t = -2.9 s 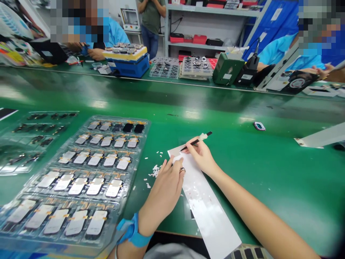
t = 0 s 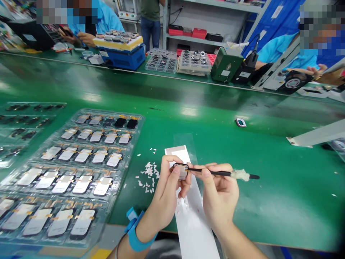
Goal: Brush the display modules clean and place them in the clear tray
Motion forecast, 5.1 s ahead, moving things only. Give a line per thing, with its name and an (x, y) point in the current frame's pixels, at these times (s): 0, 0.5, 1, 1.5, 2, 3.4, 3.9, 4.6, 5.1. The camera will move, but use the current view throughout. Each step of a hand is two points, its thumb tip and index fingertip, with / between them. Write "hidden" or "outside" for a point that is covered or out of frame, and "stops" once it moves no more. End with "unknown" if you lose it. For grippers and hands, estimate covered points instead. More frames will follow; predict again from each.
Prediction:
black tweezers with tape wrap: (222, 173) (222, 172) (242, 179) (224, 171) (227, 168) (226, 191) (232, 189) (250, 206) (240, 204)
white backing sheet with tape strip: (190, 209) (190, 209) (190, 209) (194, 208) (174, 179) (162, 170) stops
small display module: (181, 171) (180, 172) (173, 170) (183, 177) (172, 169) (188, 211) (185, 199) (179, 183) (179, 181)
left hand: (178, 164)/(184, 167) (178, 164)/(182, 168) (178, 161)/(174, 169) (183, 180)/(185, 179) (174, 171)/(174, 168) (185, 211)/(190, 215) (189, 202)/(190, 203) (187, 182)/(195, 174) (184, 180)/(192, 165)
right hand: (203, 168)/(209, 170) (204, 167)/(209, 169) (217, 171)/(223, 173) (210, 172)/(212, 171) (212, 170)/(214, 169) (209, 193)/(209, 192) (216, 189)/(219, 188) (215, 192)/(227, 197) (208, 190)/(219, 195)

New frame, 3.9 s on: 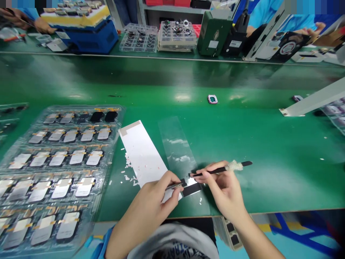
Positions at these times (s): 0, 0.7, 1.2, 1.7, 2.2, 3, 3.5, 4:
black tweezers with tape wrap: (221, 170) (233, 189) (223, 187) (217, 181) (215, 178) (215, 182) (228, 180) (217, 144)
small display module: (175, 186) (165, 172) (166, 170) (167, 165) (168, 166) (168, 165) (171, 167) (38, 121)
left hand: (179, 188)/(180, 189) (173, 170)/(181, 161) (170, 168)/(178, 151) (168, 168)/(173, 145) (168, 167)/(172, 145) (167, 168)/(172, 144) (168, 169)/(172, 145) (45, 133)/(59, 129)
right hand: (204, 172)/(207, 170) (196, 177)/(206, 182) (190, 176)/(198, 181) (188, 172)/(194, 175) (187, 170)/(193, 173) (186, 171)/(192, 174) (190, 170)/(199, 172) (187, 147)/(188, 149)

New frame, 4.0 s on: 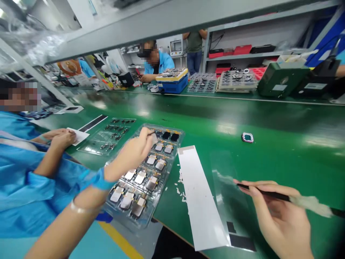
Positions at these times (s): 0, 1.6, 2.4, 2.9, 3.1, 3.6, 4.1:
black tweezers with tape wrap: (291, 199) (238, 210) (218, 226) (223, 196) (217, 189) (226, 187) (227, 194)
small display module: (151, 134) (159, 132) stops
small display module: (167, 135) (209, 195) (201, 193) (195, 187) (196, 188) (198, 190) (199, 191)
left hand: (153, 141)/(155, 139) (212, 196)/(217, 197) (206, 192)/(208, 197) (198, 185)/(199, 188) (201, 186)/(199, 191) (201, 189)/(199, 192) (201, 190)/(200, 192)
right hand: (248, 187)/(249, 190) (228, 200)/(220, 194) (216, 196)/(210, 189) (214, 187)/(214, 192) (213, 188)/(205, 185) (203, 188)/(206, 198) (204, 190)/(204, 194)

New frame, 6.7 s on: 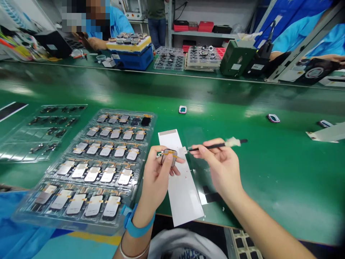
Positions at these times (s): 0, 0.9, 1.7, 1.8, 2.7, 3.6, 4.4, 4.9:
black tweezers with tape wrap: (217, 146) (225, 171) (223, 172) (223, 172) (235, 149) (238, 183) (248, 181) (254, 183)
small display module: (169, 157) (185, 162) (184, 163) (183, 162) (172, 181) (202, 202) (200, 196) (197, 178)
left hand: (171, 152)/(169, 153) (184, 156)/(186, 159) (183, 156)/(185, 160) (185, 155)/(183, 161) (171, 180)/(173, 183) (204, 204)/(209, 203) (204, 196)/(207, 198) (201, 180)/(206, 167)
right hand: (199, 146)/(203, 145) (204, 165)/(210, 165) (203, 166)/(208, 166) (203, 166)/(208, 167) (216, 152)/(219, 152) (222, 185)/(224, 185) (233, 181)/(236, 182) (226, 179)/(234, 180)

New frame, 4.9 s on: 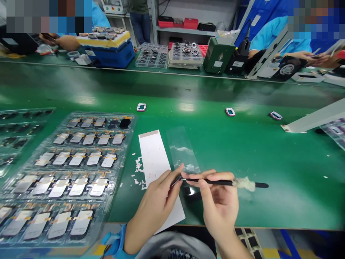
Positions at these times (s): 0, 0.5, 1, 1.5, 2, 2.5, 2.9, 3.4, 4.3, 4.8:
black tweezers with tape wrap: (225, 183) (215, 184) (214, 183) (215, 185) (217, 185) (241, 182) (231, 183) (232, 184) (169, 217) (170, 204)
small display module: (176, 180) (172, 174) (172, 173) (172, 174) (173, 174) (109, 195) (112, 122) (111, 122) (106, 123) (106, 123)
small display module: (125, 124) (125, 124) (125, 124) (125, 124) (125, 124) (125, 124) (125, 124) (124, 122) (153, 185) (155, 181)
left hand: (180, 182)/(186, 167) (175, 177)/(180, 157) (174, 177)/(179, 157) (173, 176)/(180, 157) (174, 177)/(180, 157) (104, 194)/(118, 180) (114, 118)/(115, 119) (127, 118)/(124, 120) (158, 184)/(161, 185) (160, 180)/(164, 181)
right hand: (201, 180)/(207, 181) (191, 178)/(196, 179) (191, 177)/(196, 179) (191, 180)/(197, 181) (192, 179)/(196, 180) (209, 177)/(223, 176) (200, 177)/(210, 178) (201, 178)/(210, 179) (168, 184)/(159, 180) (169, 175)/(164, 177)

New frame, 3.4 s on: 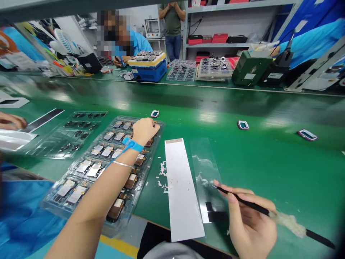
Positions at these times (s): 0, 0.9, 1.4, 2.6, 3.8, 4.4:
black tweezers with tape wrap: (270, 214) (193, 228) (195, 215) (199, 196) (213, 189) (211, 185)
small display module: (155, 127) (178, 191) (179, 187) (175, 186) (183, 191) (184, 191)
left hand: (157, 124)/(155, 126) (182, 192)/(185, 194) (184, 188)/(187, 189) (178, 183)/(176, 186) (186, 189)/(185, 191) (188, 188)/(187, 190)
right hand: (228, 197)/(240, 200) (193, 194)/(185, 188) (194, 185)/(189, 185) (198, 182)/(195, 186) (189, 188)/(190, 194) (190, 186)/(191, 194)

